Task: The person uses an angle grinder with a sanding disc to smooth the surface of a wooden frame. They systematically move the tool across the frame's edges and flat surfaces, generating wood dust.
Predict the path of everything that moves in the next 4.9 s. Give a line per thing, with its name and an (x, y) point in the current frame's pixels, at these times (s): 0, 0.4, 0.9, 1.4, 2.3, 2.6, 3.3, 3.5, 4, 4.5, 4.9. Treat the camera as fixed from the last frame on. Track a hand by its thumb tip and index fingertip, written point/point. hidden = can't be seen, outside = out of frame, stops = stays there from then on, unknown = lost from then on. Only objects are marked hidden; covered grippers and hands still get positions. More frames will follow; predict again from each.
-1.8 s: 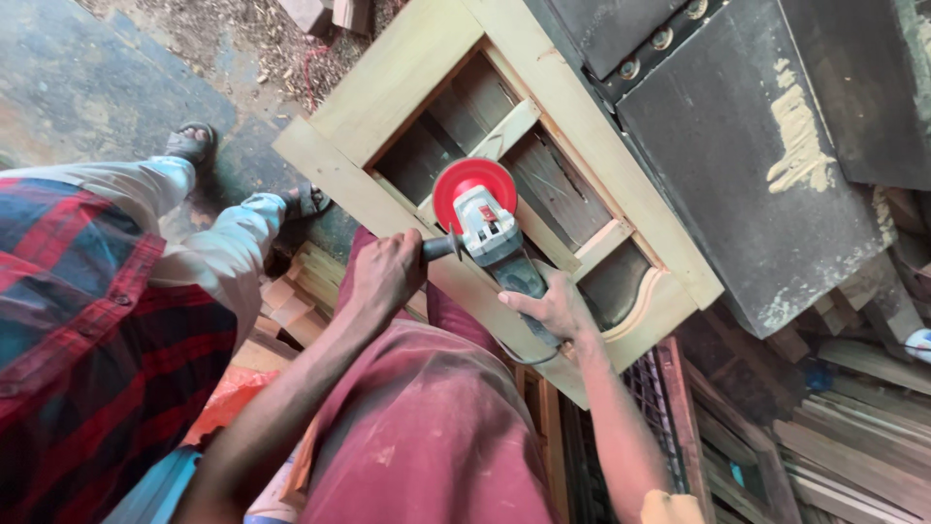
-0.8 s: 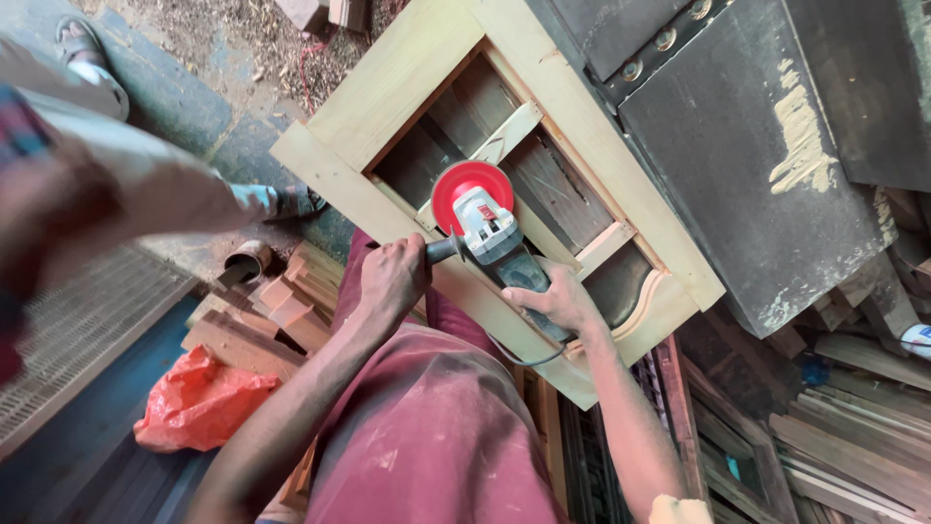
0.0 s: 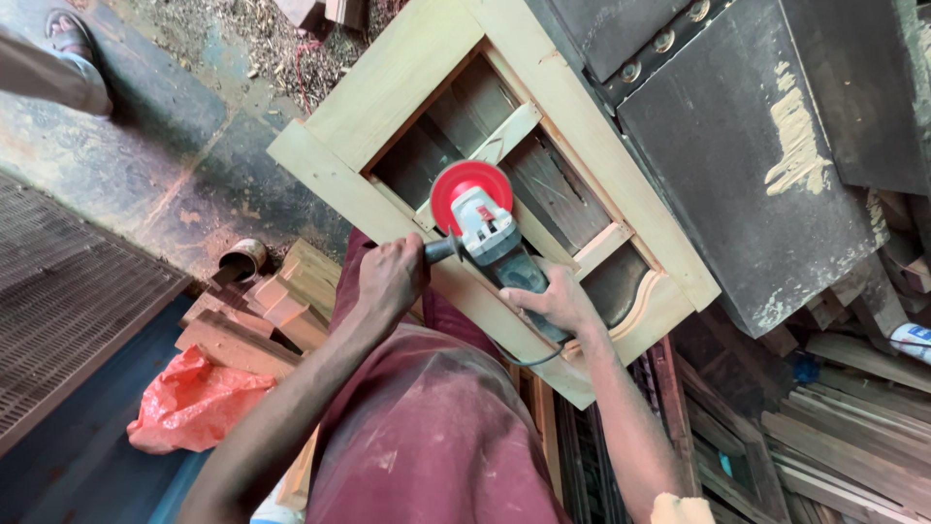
angle grinder with red sanding disc: (492, 240) (525, 227) (506, 239) (494, 242) (547, 269) (562, 299) (558, 284) (583, 321) (618, 358) (601, 371) (610, 372)
left hand: (419, 257)/(411, 259) (444, 235)/(439, 235) (436, 255)/(425, 255) (426, 264)/(414, 263) (471, 260)/(464, 255) (484, 283)/(482, 271) (486, 264)/(475, 257) (515, 287)/(511, 285) (559, 317)/(552, 317) (538, 346)/(537, 338) (547, 340)/(550, 333)
right hand: (506, 297)/(517, 283) (531, 280)/(539, 272) (520, 292)/(529, 281) (512, 298)/(524, 285) (548, 322)/(547, 313) (557, 345)/(556, 334) (555, 336)/(554, 333) (573, 368)/(569, 356) (609, 402)/(606, 394) (594, 418)/(589, 408) (600, 421)/(598, 407)

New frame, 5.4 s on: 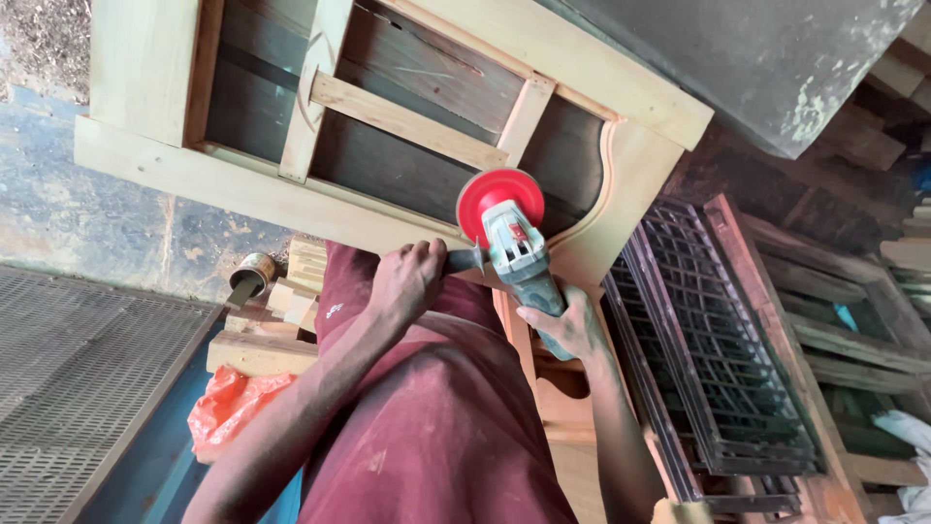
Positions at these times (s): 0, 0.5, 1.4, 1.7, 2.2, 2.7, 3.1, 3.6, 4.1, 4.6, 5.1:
angle grinder with red sanding disc: (521, 255) (520, 253) (517, 253) (516, 252) (526, 245) (551, 207) (502, 213) (516, 180) (519, 174) stops
left hand: (434, 263)/(432, 254) (434, 269)/(430, 261) (466, 277)/(431, 262) (463, 278)/(431, 265) (471, 273)/(441, 255) (465, 177)/(458, 175) (436, 157)/(431, 152) (456, 106)/(450, 103) (463, 98)/(447, 96) (457, 97)/(448, 88) (460, 90)/(445, 86)
right hand: (523, 310)/(529, 286) (525, 308)/(536, 284) (527, 304)/(537, 281) (528, 306)/(540, 283) (534, 299)/(544, 278) (531, 271)/(531, 262) (477, 264)/(476, 265) (480, 223)/(475, 230) (482, 217)/(474, 225) (482, 210)/(479, 217) (478, 209)/(474, 215)

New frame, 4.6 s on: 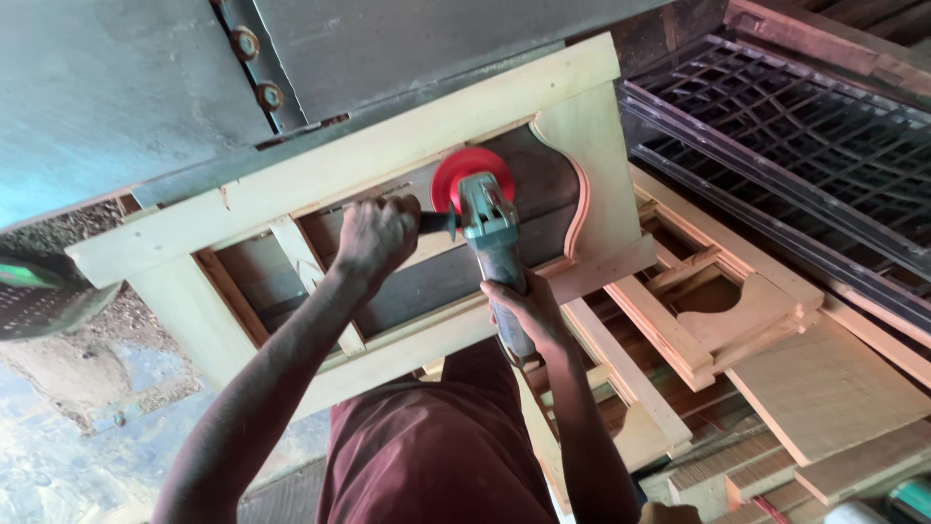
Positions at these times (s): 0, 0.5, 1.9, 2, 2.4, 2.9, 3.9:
angle grinder with red sanding disc: (492, 230) (487, 228) (475, 220) (479, 218) (482, 211) (484, 230) (502, 277)
left hand: (407, 214)/(397, 212) (404, 209)/(393, 214) (393, 204)/(382, 213) (397, 202)/(387, 211) (402, 204)/(393, 210) (404, 206)/(396, 210) (426, 275)/(424, 272)
right hand: (486, 282)/(490, 282) (482, 283)/(486, 283) (472, 275)/(480, 274) (476, 273)/(482, 273) (481, 272)/(484, 273) (479, 276)/(483, 277) (503, 331)/(505, 324)

